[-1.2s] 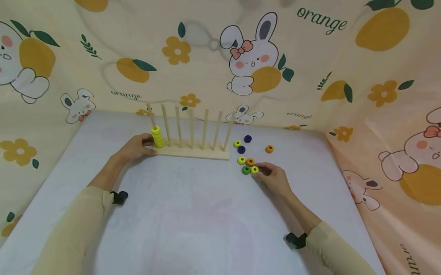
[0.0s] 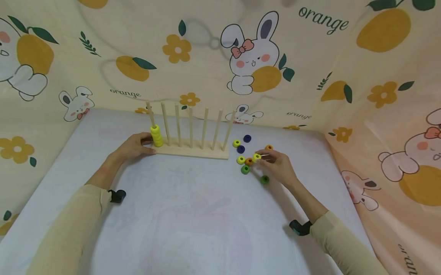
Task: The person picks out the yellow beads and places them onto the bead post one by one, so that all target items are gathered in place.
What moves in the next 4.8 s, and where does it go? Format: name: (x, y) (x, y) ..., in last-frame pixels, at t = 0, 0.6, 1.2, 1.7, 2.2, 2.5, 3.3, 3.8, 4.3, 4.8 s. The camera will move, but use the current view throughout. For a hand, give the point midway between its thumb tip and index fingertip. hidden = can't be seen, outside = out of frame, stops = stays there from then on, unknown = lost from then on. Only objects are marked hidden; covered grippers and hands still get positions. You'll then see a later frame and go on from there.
yellow bead: (256, 157) (253, 141) (250, 123) (245, 109) (230, 100) (220, 98) (187, 93) (169, 92) (157, 93) (148, 94)
right hand: (261, 158) (257, 141) (255, 123) (249, 110) (234, 102) (224, 99) (191, 93) (173, 93) (160, 93) (153, 95)

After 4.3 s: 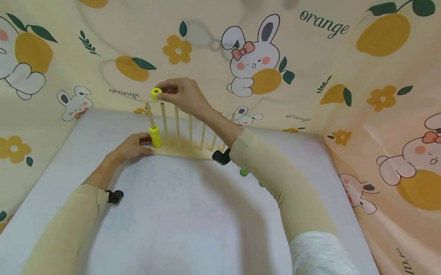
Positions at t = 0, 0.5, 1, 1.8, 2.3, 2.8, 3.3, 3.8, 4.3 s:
yellow bead: (156, 93) (148, 95) (146, 100) (153, 125) stops
right hand: (160, 94) (153, 95) (152, 100) (155, 99) (174, 89) (207, 95) (226, 103) (246, 113) (255, 131)

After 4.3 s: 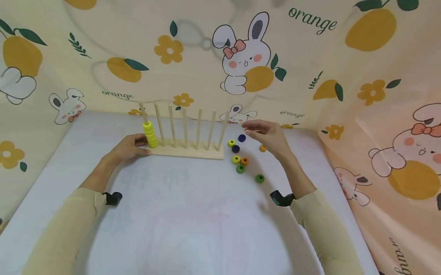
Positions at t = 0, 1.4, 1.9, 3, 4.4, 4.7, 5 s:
yellow bead: (236, 159) (236, 160) (235, 160) (241, 143) (236, 104) (228, 97) (214, 93)
right hand: (249, 128) (240, 158) (239, 159) (245, 143) (240, 103) (232, 97) (218, 94)

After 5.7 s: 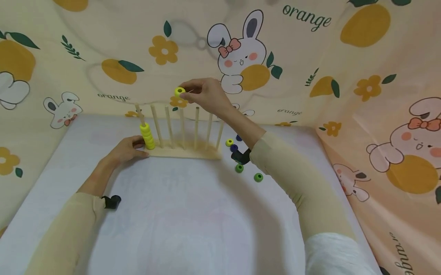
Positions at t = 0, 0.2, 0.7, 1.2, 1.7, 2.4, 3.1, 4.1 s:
yellow bead: (180, 92) (170, 93) (152, 94) (140, 98) (133, 101) (136, 109) (143, 123) (143, 123)
right hand: (184, 92) (175, 93) (157, 94) (145, 97) (139, 101) (141, 106) (144, 92) (200, 88)

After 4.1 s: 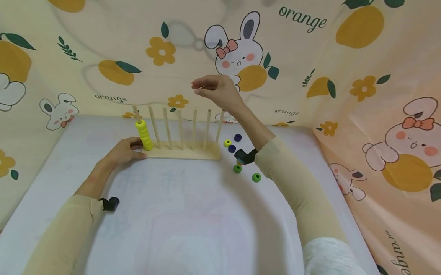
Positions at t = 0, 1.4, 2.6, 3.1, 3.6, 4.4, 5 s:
yellow bead: (227, 143) (227, 143) (227, 143) (226, 143) (226, 144) (231, 130) (233, 119)
right hand: (198, 89) (234, 122) (234, 141) (230, 143) (229, 142) (234, 129) (237, 119)

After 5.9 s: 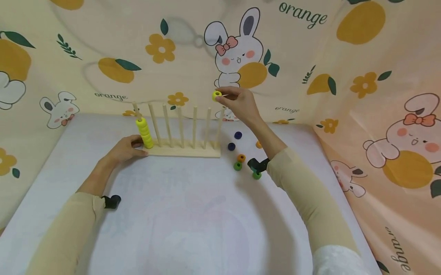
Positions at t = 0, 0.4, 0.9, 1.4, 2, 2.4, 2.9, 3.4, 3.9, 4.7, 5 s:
yellow bead: (216, 95) (207, 93) (190, 91) (173, 91) (153, 92) (143, 95) (133, 98) (133, 102) (133, 103) (139, 117) (139, 117)
right hand: (220, 96) (210, 93) (193, 91) (176, 91) (157, 94) (146, 95) (137, 99) (136, 103) (137, 104) (140, 88) (149, 81)

